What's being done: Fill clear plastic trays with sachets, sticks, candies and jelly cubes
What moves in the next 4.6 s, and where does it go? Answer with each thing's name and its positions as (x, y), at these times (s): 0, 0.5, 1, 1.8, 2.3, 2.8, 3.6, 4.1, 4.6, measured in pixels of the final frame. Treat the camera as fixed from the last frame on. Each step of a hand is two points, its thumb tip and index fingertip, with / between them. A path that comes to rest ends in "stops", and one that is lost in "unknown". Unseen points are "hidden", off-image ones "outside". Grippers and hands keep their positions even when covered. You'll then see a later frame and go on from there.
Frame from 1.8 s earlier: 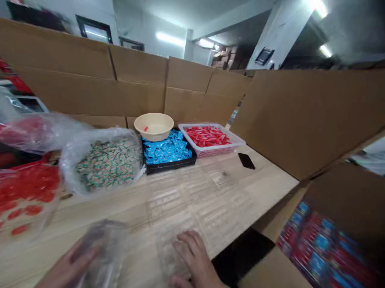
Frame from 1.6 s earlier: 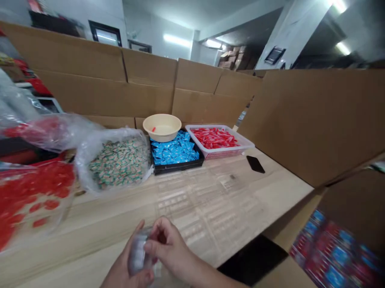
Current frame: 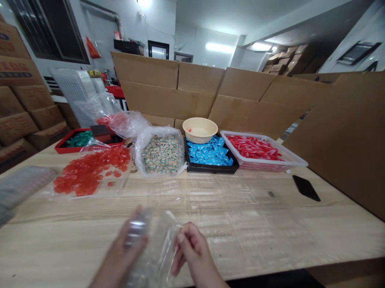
stack of clear plastic trays: (109, 239) (59, 235) stops
clear plastic tray: (161, 248) (159, 245) (176, 226) hidden hidden hidden hidden hidden hidden
clear plastic tray: (265, 194) (265, 194) (265, 194) (264, 186) (257, 184) (249, 182) hidden hidden hidden
handful of blue sachets: hidden hidden hidden hidden hidden hidden hidden (225, 147) (254, 150)
right hand: (182, 227)/(183, 238) (177, 253)/(175, 245) (210, 269)/(205, 234) (267, 180)/(269, 178) unknown

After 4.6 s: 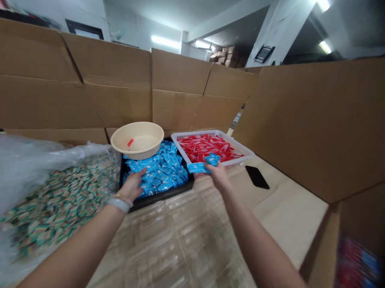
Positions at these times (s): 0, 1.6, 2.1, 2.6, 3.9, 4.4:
handful of blue sachets: hidden outside (94, 287) hidden hidden hidden
handful of blue sachets: (205, 164) (162, 219) (167, 244) outside hidden hidden
right hand: (202, 166)/(204, 163) (161, 222)/(164, 225) (159, 251)/(165, 242) outside (188, 229)/(186, 218) (169, 179)/(166, 179)

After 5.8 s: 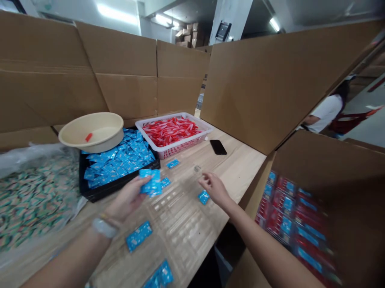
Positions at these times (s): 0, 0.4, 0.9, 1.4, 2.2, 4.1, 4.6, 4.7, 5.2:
blue sachet: (150, 182) (184, 180) (205, 180) (209, 221) (201, 221) stops
blue sachet: hidden (163, 183) (182, 200) (179, 204) stops
bunch of red sticks: hidden hidden hidden hidden hidden (154, 176) (163, 187) (162, 188) (154, 175)
left hand: (157, 177)/(157, 175) (171, 182)/(170, 181) (183, 202)/(185, 192) (191, 171)/(190, 166) (186, 171)/(181, 164) (158, 183)/(160, 180) (154, 200)/(159, 188) (153, 198)/(159, 186) (148, 183)/(151, 174)
right hand: (198, 182)/(199, 177) (185, 177)/(188, 178) (206, 177)/(207, 179) (213, 217)/(213, 208) (204, 200)/(203, 192) (187, 166)/(183, 167) (186, 173)/(180, 172) (183, 180)/(177, 178) (176, 181)/(172, 182)

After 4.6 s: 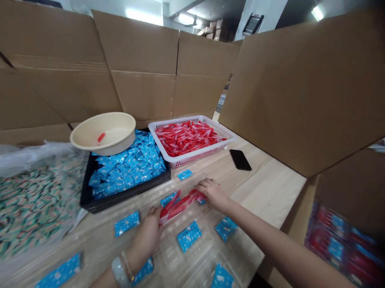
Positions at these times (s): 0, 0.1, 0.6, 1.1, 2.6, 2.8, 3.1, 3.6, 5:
bunch of red sticks: (171, 208) (170, 210) (162, 191) (164, 194) hidden hidden hidden hidden hidden
red stick: hidden hidden hidden (201, 180) (218, 211) (216, 212) (218, 213) stops
red stick: hidden hidden hidden hidden (187, 237) (201, 265) (200, 278) stops
left hand: (158, 225)/(166, 209) (158, 223)/(167, 206) (154, 200)/(159, 188) (156, 204)/(165, 192) (175, 260)/(179, 245) (188, 281)/(194, 270) (180, 259)/(185, 245) (176, 235)/(183, 221) (94, 229)/(106, 220)
right hand: (200, 194)/(194, 191) (197, 203)/(189, 199) (187, 202)/(182, 201) (207, 182)/(202, 180) (228, 212)/(220, 207) (223, 214)/(215, 209) (198, 215)/(198, 203) (203, 187)/(200, 187) (155, 229)/(151, 228)

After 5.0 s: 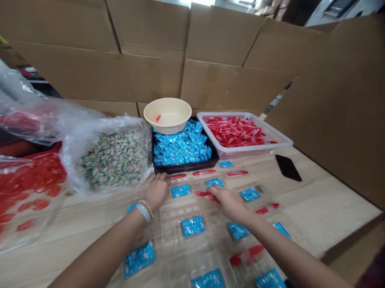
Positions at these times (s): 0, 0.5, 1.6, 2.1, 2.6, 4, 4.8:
red stick: (247, 255) (247, 255) (237, 247) (245, 244) stops
red stick: (206, 195) (193, 243) (197, 243) (203, 253) (204, 249) hidden (198, 252)
left hand: (165, 184)/(170, 181) (164, 245)/(168, 217) (182, 269)/(192, 257) (189, 257)/(191, 260) (188, 259)/(194, 255) (201, 152)/(197, 142) (222, 205)/(227, 204)
right hand: (213, 198)/(208, 197) (186, 250)/(185, 229) (244, 261)/(241, 241) outside/(212, 285) outside (233, 127)/(231, 127) (278, 180)/(274, 181)

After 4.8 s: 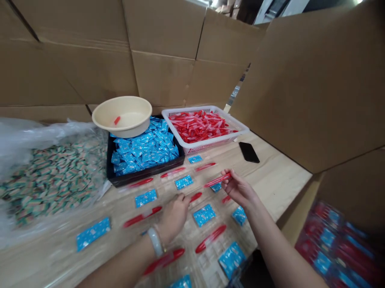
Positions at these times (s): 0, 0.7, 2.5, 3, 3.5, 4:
cream plastic basin: (122, 116) (122, 116) (131, 124) (135, 126) stops
red stick: (217, 180) (94, 222) hidden (92, 218) stops
left hand: (184, 206)/(191, 204) (65, 232)/(73, 224) (134, 167)/(140, 153) (133, 158)/(139, 152) (107, 163)/(116, 158) (81, 230)/(103, 205)
right hand: (231, 170)/(228, 171) (96, 222)/(93, 222) (150, 124)/(151, 127) unknown

